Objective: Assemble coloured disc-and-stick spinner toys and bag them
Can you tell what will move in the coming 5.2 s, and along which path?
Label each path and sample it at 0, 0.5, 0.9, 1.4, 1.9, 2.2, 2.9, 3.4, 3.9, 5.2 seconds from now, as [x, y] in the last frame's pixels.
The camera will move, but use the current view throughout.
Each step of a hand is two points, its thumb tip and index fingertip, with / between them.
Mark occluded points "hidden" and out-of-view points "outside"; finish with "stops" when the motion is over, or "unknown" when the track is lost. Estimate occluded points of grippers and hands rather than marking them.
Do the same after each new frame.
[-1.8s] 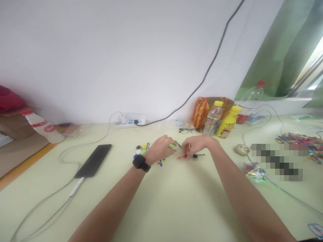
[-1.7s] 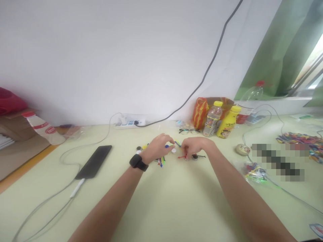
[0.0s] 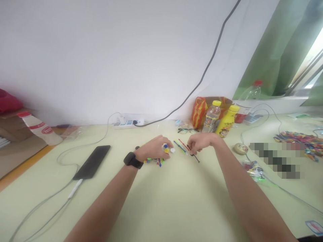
black plastic stick: [195, 156] [177, 137] [176, 134] [176, 145] hidden hidden hidden hidden hidden hidden
black plastic disc: [192, 153] [175, 139] [174, 138] [172, 155] stops
bunch of coloured sticks: [180, 147] [180, 147] [180, 147] [180, 147] [180, 147] [179, 149] [175, 153] stops
left hand: [170, 156]/[173, 150] [178, 142]/[179, 139] [177, 142]/[175, 143] [174, 161]/[175, 161] [175, 158]/[176, 154] [175, 157]/[177, 153] [147, 146]/[147, 139] [157, 158]/[157, 147] [153, 153]/[154, 143] [149, 156]/[150, 145]
right hand: [191, 157]/[194, 153] [176, 141]/[175, 136] [176, 137]/[174, 136] [178, 145]/[177, 143] [176, 146]/[179, 142] [177, 150]/[176, 143] [174, 145]/[175, 145] [174, 153]/[173, 150] [171, 156]/[176, 144] [173, 158]/[177, 148]

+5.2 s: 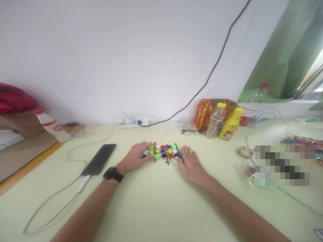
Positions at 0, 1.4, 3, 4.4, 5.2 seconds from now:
bunch of coloured sticks: [179, 151] [182, 158] stops
small clear plastic bag: [256, 175] [229, 169] [208, 126] hidden hidden
left hand: [153, 155]/[154, 145] [164, 158]/[169, 151] [163, 157]/[167, 148] [188, 143]/[191, 138] [190, 151]/[190, 150]
right hand: [177, 158]/[181, 148] [235, 170]/[232, 164] [230, 124]/[223, 122] [193, 138]/[197, 142] [196, 146]/[192, 145]

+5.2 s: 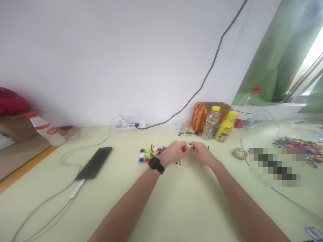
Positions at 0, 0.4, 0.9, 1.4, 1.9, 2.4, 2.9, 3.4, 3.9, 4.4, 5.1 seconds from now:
red plastic stick: hidden hidden [188, 148] [193, 151] [194, 150] stops
red plastic disc: hidden [186, 155] [185, 154] [182, 151] [179, 149] stops
blue plastic stick: hidden hidden hidden hidden hidden [200, 148] [203, 146] [185, 132] [189, 137] [195, 140] [198, 150]
blue plastic disc: hidden hidden hidden hidden hidden [202, 151] [205, 147] [186, 134] [188, 141] [188, 152] hidden
left hand: [187, 153]/[187, 152] [185, 153]/[186, 149] [184, 154]/[187, 154] [188, 153]/[187, 143] [184, 152]/[186, 141] [183, 147]/[186, 141] [183, 144]/[185, 144] [185, 134]/[186, 132] [189, 144]/[194, 140] [192, 155]/[192, 155] [192, 159]/[191, 157]
right hand: [193, 149]/[189, 148] [188, 150]/[183, 149] [193, 147]/[189, 146] [197, 147]/[194, 149] [198, 149]/[197, 151] [207, 158]/[207, 157] [206, 150]/[208, 153] [188, 143]/[192, 148] [190, 142]/[189, 142] [198, 145]/[193, 144] [209, 164]/[207, 163]

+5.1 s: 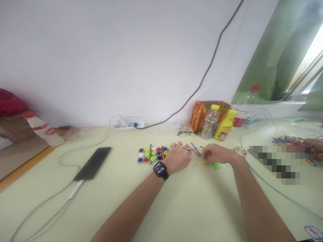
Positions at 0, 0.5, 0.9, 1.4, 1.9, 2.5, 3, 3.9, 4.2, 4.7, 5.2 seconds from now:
yellow plastic stick: [202, 161] [190, 137] [189, 142] [195, 145] [195, 150] stops
yellow plastic disc: [205, 161] [189, 139] [188, 146] [189, 160] hidden hidden hidden hidden hidden hidden [182, 153]
white plastic stick: hidden [206, 159] [206, 157] [205, 156] [205, 155] [192, 143] [189, 141] [198, 150] stops
white plastic disc: hidden [209, 161] [209, 161] [209, 159] [209, 158] [191, 145] [188, 145] [187, 152] stops
black plastic stick: [202, 148] [202, 148] [202, 148] [202, 148] [202, 148] hidden hidden [203, 148] [195, 139] [195, 137] [201, 149]
black plastic disc: hidden hidden hidden hidden [207, 151] hidden hidden [207, 151] [194, 142] [192, 152] [190, 162]
left hand: [191, 159]/[191, 157] [190, 147]/[195, 145] [188, 150]/[190, 149] [189, 163]/[191, 163] [181, 154]/[180, 150] [189, 150]/[190, 144] [190, 151]/[191, 150] [187, 153]/[189, 150] [194, 147]/[196, 139] [194, 156]/[193, 155] [189, 163]/[187, 156]
right hand: [209, 163]/[206, 163] [190, 145]/[189, 145] [190, 149]/[187, 148] [196, 145]/[192, 141] [213, 161]/[211, 159] [192, 146]/[193, 146] [193, 145]/[188, 146] [209, 152]/[208, 152] [197, 144]/[196, 144] [198, 142]/[194, 139] [216, 165]/[214, 160]

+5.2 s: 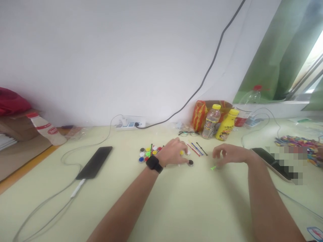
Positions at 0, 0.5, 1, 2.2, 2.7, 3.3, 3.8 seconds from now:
black plastic disc: [191, 162] [185, 159] stops
green plastic stick: [214, 167] [210, 155] [194, 139] hidden hidden hidden hidden
green plastic disc: [219, 165] [212, 155] [192, 143] [191, 157] stops
left hand: [190, 163]/[187, 156] [189, 161]/[190, 150] [194, 149]/[196, 142] [194, 161]/[189, 149] [186, 162]/[181, 156] [203, 170]/[196, 156] [201, 165]/[195, 155]
right hand: [217, 164]/[215, 160] [212, 159]/[213, 156] [194, 146]/[193, 145] unknown

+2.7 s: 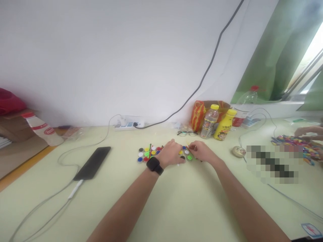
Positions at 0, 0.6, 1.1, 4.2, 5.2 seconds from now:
left hand: [185, 161]/[180, 156] [202, 169]/[195, 156] [199, 164]/[194, 154] [161, 221]/[166, 228] [102, 144]/[121, 138]
right hand: [191, 151]/[189, 152] [189, 144]/[188, 149] [188, 142]/[189, 149] [197, 136]/[194, 143] [214, 137]/[204, 135]

